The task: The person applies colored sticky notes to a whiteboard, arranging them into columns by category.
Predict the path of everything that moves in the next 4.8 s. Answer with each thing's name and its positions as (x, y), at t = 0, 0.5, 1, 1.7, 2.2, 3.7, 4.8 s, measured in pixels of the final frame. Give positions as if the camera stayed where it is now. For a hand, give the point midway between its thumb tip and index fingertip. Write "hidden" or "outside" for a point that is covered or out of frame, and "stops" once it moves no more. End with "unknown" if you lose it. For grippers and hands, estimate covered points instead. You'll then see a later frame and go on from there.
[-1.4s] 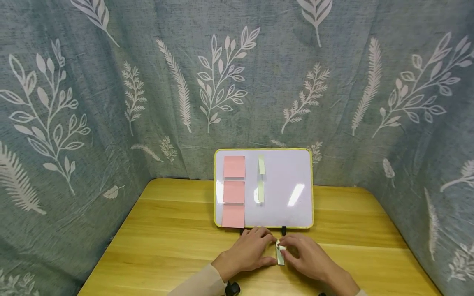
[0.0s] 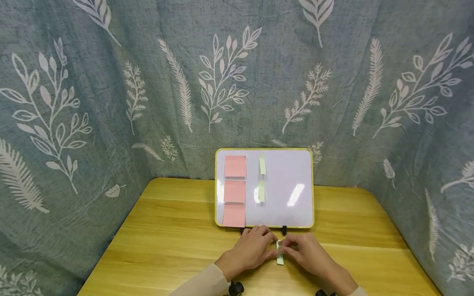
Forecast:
green sticky note strip: (280, 247) (279, 248) (279, 246) (280, 243) (282, 240) (287, 224) (275, 216)
left hand: (283, 243) (282, 242) (282, 245) (283, 245) (283, 245) (282, 245) (276, 216)
right hand: (284, 246) (284, 246) (283, 242) (284, 237) (286, 232) (293, 218) (286, 215)

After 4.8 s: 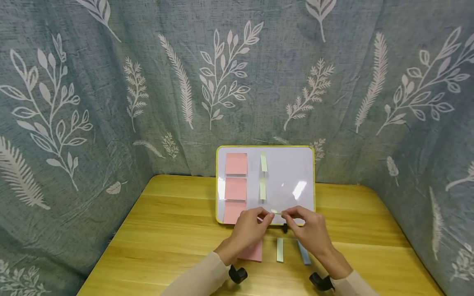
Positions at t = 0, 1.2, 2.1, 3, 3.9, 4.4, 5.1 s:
green sticky note strip: (276, 214) (266, 213) (265, 213) stops
left hand: (278, 214) (270, 207) (268, 206) (263, 202) stops
right hand: (287, 212) (277, 216) (271, 213) stops

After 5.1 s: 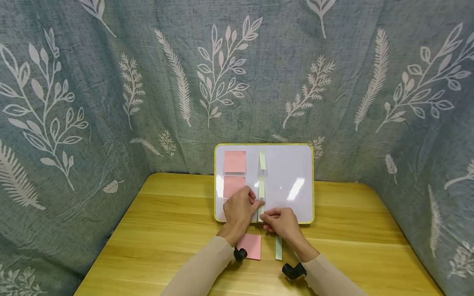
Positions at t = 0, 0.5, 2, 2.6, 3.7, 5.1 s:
left hand: (264, 199) (263, 197) (264, 207) (281, 228) (296, 242) (301, 247)
right hand: (266, 214) (266, 214) (277, 216) (292, 228) (301, 246) (302, 246)

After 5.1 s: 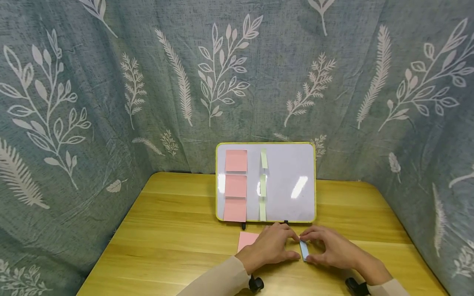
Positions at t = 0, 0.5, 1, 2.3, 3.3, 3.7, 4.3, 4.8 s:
blue sticky note strip: (304, 251) (304, 247) (304, 243) (307, 235) (313, 218) (306, 209) (288, 195) (282, 190)
left hand: (303, 245) (305, 245) (307, 241) (307, 243) (307, 243) (306, 233) (296, 197) (288, 190)
right hand: (304, 245) (306, 239) (307, 236) (315, 224) (322, 212) (317, 204) (300, 197) (292, 199)

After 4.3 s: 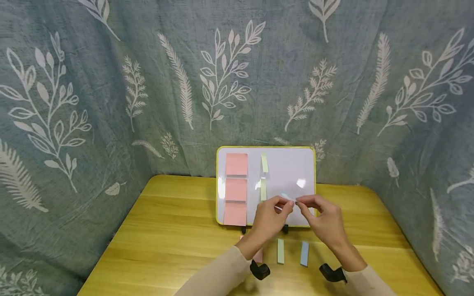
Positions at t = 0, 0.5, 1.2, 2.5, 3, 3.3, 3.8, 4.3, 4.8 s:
blue sticky note strip: (289, 199) (283, 194) (281, 185) (287, 164) (283, 163) stops
left hand: (297, 201) (288, 194) (286, 184) (279, 155) (280, 150) (281, 150) stops
right hand: (301, 201) (292, 202) (289, 189) (291, 168) stops

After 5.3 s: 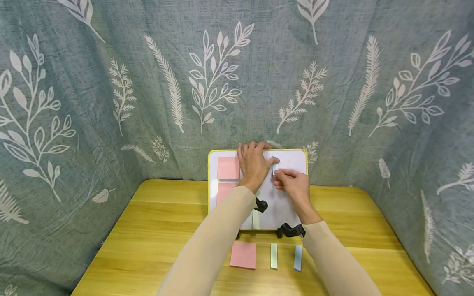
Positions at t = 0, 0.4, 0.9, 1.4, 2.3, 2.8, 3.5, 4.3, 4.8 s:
left hand: (279, 154) (278, 152) (277, 150) (276, 150) (272, 159) (272, 176) (273, 205) (277, 230) (285, 242)
right hand: (280, 169) (280, 170) (281, 171) (281, 171) (285, 179) (288, 190) (289, 218) (296, 248) (294, 249)

